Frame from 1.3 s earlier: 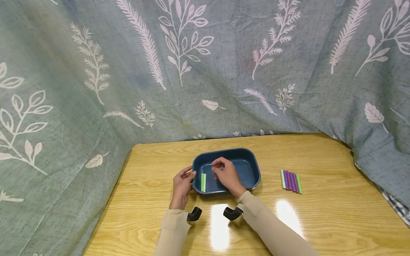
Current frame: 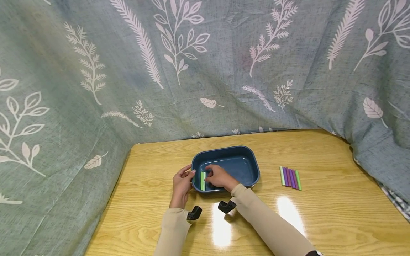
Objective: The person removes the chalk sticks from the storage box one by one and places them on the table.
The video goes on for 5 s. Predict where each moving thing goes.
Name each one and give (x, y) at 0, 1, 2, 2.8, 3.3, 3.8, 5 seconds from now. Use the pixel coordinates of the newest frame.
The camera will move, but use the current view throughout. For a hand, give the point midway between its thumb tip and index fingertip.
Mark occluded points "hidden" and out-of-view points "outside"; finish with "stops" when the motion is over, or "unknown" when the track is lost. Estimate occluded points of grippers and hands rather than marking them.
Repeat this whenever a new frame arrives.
pale mint green chalk stick: (204, 181) (208, 181) (218, 172) (248, 165) (267, 164) (283, 167) (307, 183)
right hand: (200, 175) (201, 179) (212, 166) (243, 158) (263, 157) (279, 160) (302, 175)

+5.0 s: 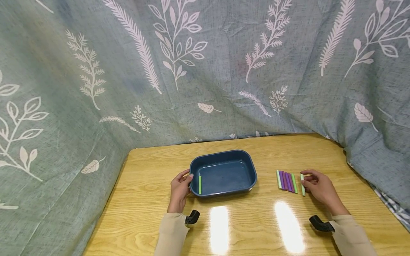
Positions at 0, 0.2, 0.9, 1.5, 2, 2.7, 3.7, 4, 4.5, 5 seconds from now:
right hand: (298, 178) (297, 177) (292, 172) (266, 163) (242, 163) (216, 169) (199, 173) (196, 175) (194, 180) (196, 185)

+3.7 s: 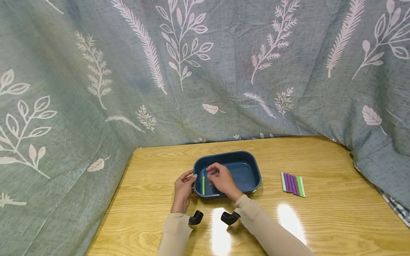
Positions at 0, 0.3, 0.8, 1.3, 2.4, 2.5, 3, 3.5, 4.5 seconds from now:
bright green chalk stick: (203, 186) (203, 186) (203, 186) (206, 186) (222, 174) (227, 172) (255, 167) (280, 167) (310, 187)
right hand: (203, 174) (200, 175) (198, 180) (200, 185) (216, 170) (221, 169) (250, 162) (276, 163) (306, 181)

